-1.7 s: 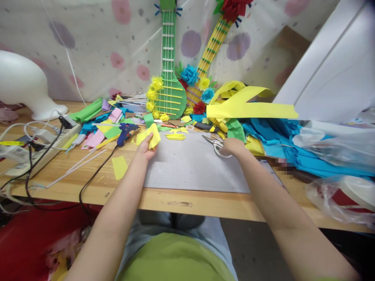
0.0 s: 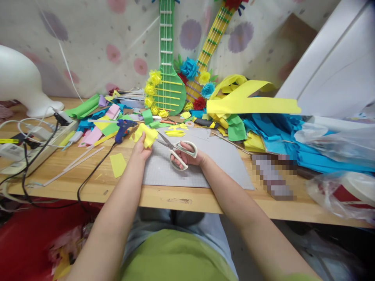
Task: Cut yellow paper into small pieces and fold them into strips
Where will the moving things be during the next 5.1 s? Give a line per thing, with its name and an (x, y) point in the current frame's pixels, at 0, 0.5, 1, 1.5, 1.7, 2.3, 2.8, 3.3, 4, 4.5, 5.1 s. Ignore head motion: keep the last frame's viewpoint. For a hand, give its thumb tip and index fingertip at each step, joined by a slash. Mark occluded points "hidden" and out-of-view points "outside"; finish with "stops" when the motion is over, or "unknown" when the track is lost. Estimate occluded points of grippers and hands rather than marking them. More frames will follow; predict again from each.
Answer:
white-handled scissors: (178, 151) (176, 149) (178, 148) (179, 147) (181, 145) (184, 145) (183, 147) (181, 145) stops
yellow paper piece: (149, 135) (150, 134) (154, 136) (157, 134) (156, 132) (156, 133) (156, 134) (163, 137) (164, 137) (167, 138) (167, 140)
left hand: (145, 132)/(146, 129) (147, 132)/(149, 127) (154, 133)/(151, 128) (158, 135)/(159, 130) (159, 136)/(156, 128) (158, 137)/(156, 129) (158, 137)/(157, 131) (166, 141)/(166, 138) (166, 141)/(166, 136) (170, 143)/(170, 140) (172, 144)/(171, 142)
right hand: (179, 140)/(172, 159) (179, 142)/(170, 157) (184, 140)/(172, 156) (186, 141)/(174, 154) (190, 139)/(175, 153) (189, 137)/(180, 153) (187, 137)/(178, 155) (188, 134)/(176, 154) (186, 136)/(177, 154) (187, 134)/(177, 152) (185, 134)/(178, 150)

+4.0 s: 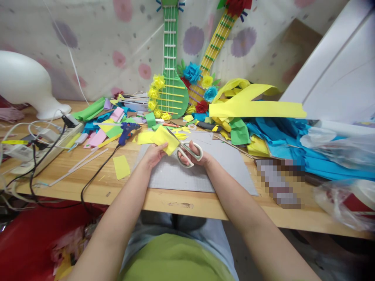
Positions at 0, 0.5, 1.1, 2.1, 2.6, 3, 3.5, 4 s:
white-handled scissors: (185, 148) (185, 147) (184, 147) (216, 139) (220, 142) stops
yellow paper piece: (166, 140) (169, 141) (169, 143) (170, 142) (178, 148) (173, 146) (173, 147) (176, 147)
left hand: (169, 144)/(168, 139) (172, 146)/(172, 143) (175, 147)/(174, 145) (172, 146)/(169, 141) (172, 151)/(175, 145) (168, 150)/(166, 142) (162, 146)/(160, 142) (146, 141)/(142, 137)
right hand: (189, 139)/(180, 157) (190, 137)/(180, 155) (188, 138)/(180, 153) (217, 141)/(218, 136) (183, 148)/(185, 142) (183, 147)/(188, 139) (182, 147)/(188, 142) (186, 147)/(189, 143)

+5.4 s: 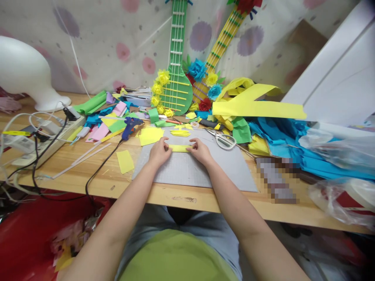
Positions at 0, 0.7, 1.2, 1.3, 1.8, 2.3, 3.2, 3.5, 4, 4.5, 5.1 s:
left hand: (170, 149)/(168, 140) (170, 147)/(167, 138) (172, 146)/(173, 147) (175, 147)/(174, 147) (178, 150)/(174, 146) (170, 150)/(173, 147) (174, 151)/(171, 151) (168, 148)/(170, 143) (174, 152)/(176, 151) stops
right hand: (188, 149)/(189, 143) (186, 146)/(190, 142) (187, 145)/(189, 144) (187, 144)/(188, 144) (183, 149)/(187, 140) (193, 148)/(190, 140) (183, 150)/(178, 145) (184, 144)/(181, 146) (184, 151)/(178, 152) (181, 152)/(181, 153) (181, 150)/(183, 152)

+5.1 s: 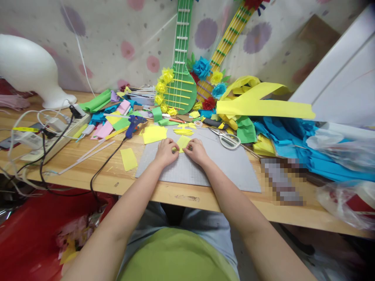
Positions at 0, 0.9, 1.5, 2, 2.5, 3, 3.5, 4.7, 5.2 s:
left hand: (177, 152)/(178, 151) (180, 150)/(178, 150) (179, 149)/(178, 142) (176, 154)/(182, 144) (183, 152)/(180, 145) (172, 148)/(176, 143) (182, 151)/(181, 148) (178, 150)/(176, 150) (177, 149)/(175, 148)
right hand: (184, 149)/(186, 151) (183, 151)/(185, 150) (190, 148)/(189, 144) (190, 148)/(189, 141) (186, 151)/(180, 146) (186, 152)/(182, 141) (187, 151)/(183, 145) stops

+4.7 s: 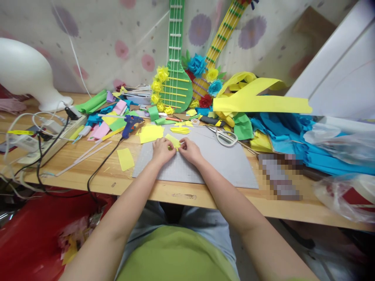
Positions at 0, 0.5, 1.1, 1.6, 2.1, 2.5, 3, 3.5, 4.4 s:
left hand: (175, 149)/(173, 149) (174, 148)/(172, 147) (169, 150)/(175, 148) (167, 147)/(169, 144) (175, 149)/(174, 144) (175, 148)/(174, 146) (173, 149)/(176, 142) (176, 146)/(177, 138) (172, 147)/(174, 135)

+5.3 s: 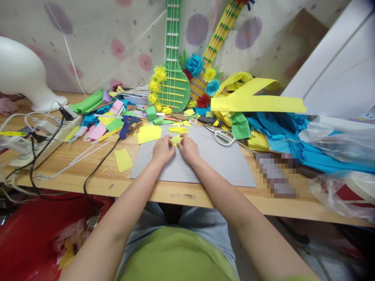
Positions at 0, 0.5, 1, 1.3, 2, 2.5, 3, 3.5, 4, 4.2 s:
left hand: (172, 146)/(173, 138) (173, 144)/(173, 140) (176, 145)/(175, 144) (173, 145)/(175, 145) (174, 145)/(175, 144) (166, 145)/(171, 136) (173, 149)/(177, 140) (170, 152)/(176, 135) (170, 147)/(172, 146) (173, 148)/(174, 147)
right hand: (179, 144)/(180, 137) (179, 144)/(180, 140) (178, 145)/(179, 144) (184, 146)/(182, 141) (183, 145)/(183, 140) (191, 145)/(186, 139) (190, 144)/(186, 137) (186, 144)/(182, 138) (186, 145)/(180, 136) (181, 151)/(175, 142)

